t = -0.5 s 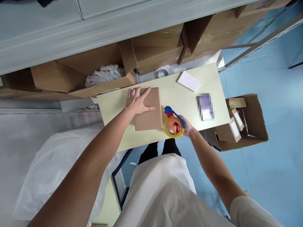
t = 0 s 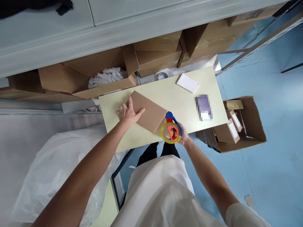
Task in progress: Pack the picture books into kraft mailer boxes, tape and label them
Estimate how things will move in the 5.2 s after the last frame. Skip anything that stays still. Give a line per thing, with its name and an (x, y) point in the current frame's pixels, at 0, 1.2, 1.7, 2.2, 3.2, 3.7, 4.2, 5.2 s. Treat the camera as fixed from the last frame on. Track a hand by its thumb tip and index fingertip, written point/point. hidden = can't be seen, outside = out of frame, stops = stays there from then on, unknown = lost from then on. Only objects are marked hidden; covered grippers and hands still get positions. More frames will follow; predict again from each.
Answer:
small kraft mailer box: (148, 112) (138, 119) (139, 120) (139, 117) (141, 117) (142, 118) (144, 118) (155, 116)
orange and blue tape dispenser with yellow tape: (171, 129) (181, 113) hidden hidden outside outside outside outside
left hand: (144, 110)/(129, 97) (156, 118)/(151, 101) (156, 117)/(151, 101) (153, 117)/(147, 101) (142, 128)/(135, 115) (135, 130)/(117, 124) (137, 135)/(129, 124) (138, 125)/(135, 119)
right hand: (177, 122)/(170, 126) (171, 101)/(173, 104) unknown

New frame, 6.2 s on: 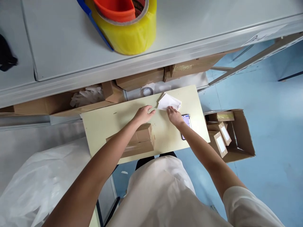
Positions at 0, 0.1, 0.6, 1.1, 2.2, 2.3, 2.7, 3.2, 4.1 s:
white adhesive label: (169, 102) (169, 102) (152, 103) (158, 110) (147, 108) (146, 109) (148, 134) (115, 179) outside
left hand: (155, 111)/(152, 108) (157, 107)/(155, 107) (146, 100)/(145, 93) (162, 106)/(162, 108) (152, 99)/(151, 97) (149, 99)/(149, 97) (150, 122)/(149, 117) (108, 182)/(115, 172) (81, 222)/(93, 212)
right hand: (170, 113)/(166, 110) (170, 112)/(166, 110) (166, 106)/(164, 102) (164, 108)/(163, 109) (175, 106)/(171, 108) (179, 108)/(173, 109) (156, 128)/(157, 116) (115, 187)/(107, 180) (99, 215)/(82, 219)

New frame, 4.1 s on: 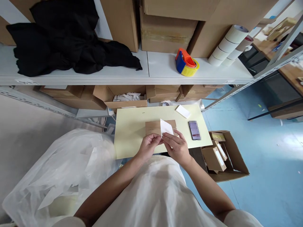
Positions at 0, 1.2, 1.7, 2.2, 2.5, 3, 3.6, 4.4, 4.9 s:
white adhesive label: (167, 129) (159, 135) (166, 124) (170, 127) (169, 124) (174, 125) (172, 134) (162, 128) (161, 128)
label backing paper: hidden (152, 125) (139, 117) hidden hidden hidden hidden hidden hidden
left hand: (161, 137)/(162, 140) (149, 137)/(148, 140) (126, 115)/(126, 118) (126, 93)/(129, 92) (150, 113)/(147, 109) (170, 131)/(170, 135) (162, 135)/(160, 138) (154, 130)/(151, 131) (153, 130)/(149, 128)
right hand: (166, 141)/(159, 139) (167, 136)/(167, 138) (179, 128)/(179, 132) (177, 128)/(177, 132) (175, 125)/(175, 129) (179, 131)/(175, 129) (184, 130)/(182, 133) (171, 126)/(170, 128) (170, 127)/(170, 127)

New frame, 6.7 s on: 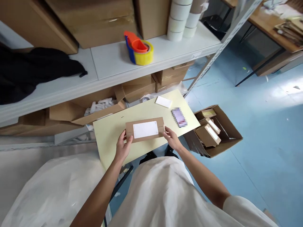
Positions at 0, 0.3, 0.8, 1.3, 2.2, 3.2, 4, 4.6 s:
small kraft mailer box: (145, 130) (173, 124) (212, 130) (220, 121) stops
white adhesive label: (145, 129) (192, 122) (242, 129) (240, 122) hidden hidden hidden hidden
left hand: (131, 136)/(127, 129) (176, 124)/(168, 118) (231, 122)/(224, 117) (227, 124)/(223, 118) (124, 179)/(122, 172) outside outside outside
right hand: (163, 132)/(161, 126) (209, 134)/(206, 128) unknown

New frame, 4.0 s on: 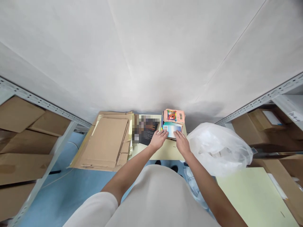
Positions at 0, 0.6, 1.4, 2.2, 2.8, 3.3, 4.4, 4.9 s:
small blue picture book: (172, 130) (172, 135) (213, 162) outside outside outside outside outside
left hand: (165, 137)/(169, 134) (164, 135)/(167, 137) (200, 161)/(198, 158) outside outside outside outside outside
right hand: (178, 139)/(173, 132) (180, 137)/(181, 134) (223, 172)/(217, 168) outside outside outside outside outside

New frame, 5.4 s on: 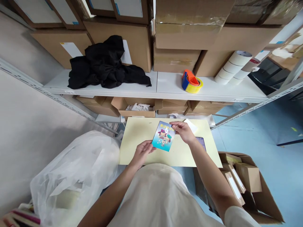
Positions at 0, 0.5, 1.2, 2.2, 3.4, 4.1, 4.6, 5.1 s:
orange and blue tape dispenser with yellow tape: (191, 82) (191, 82) (191, 82) (191, 82) (195, 83) (185, 144) stops
small blue picture book: (164, 136) (159, 134) (141, 131) (132, 124) (135, 124) stops
left hand: (152, 144)/(154, 143) (151, 144)/(153, 143) (134, 136)/(135, 132) (127, 129)/(129, 125) (195, 91)/(189, 84) (184, 148)/(180, 141) (185, 152)/(180, 144) (183, 153)/(179, 147)
right hand: (172, 125)/(170, 124) (166, 138)/(163, 137) (144, 131)/(147, 132) (137, 129)/(137, 125) unknown

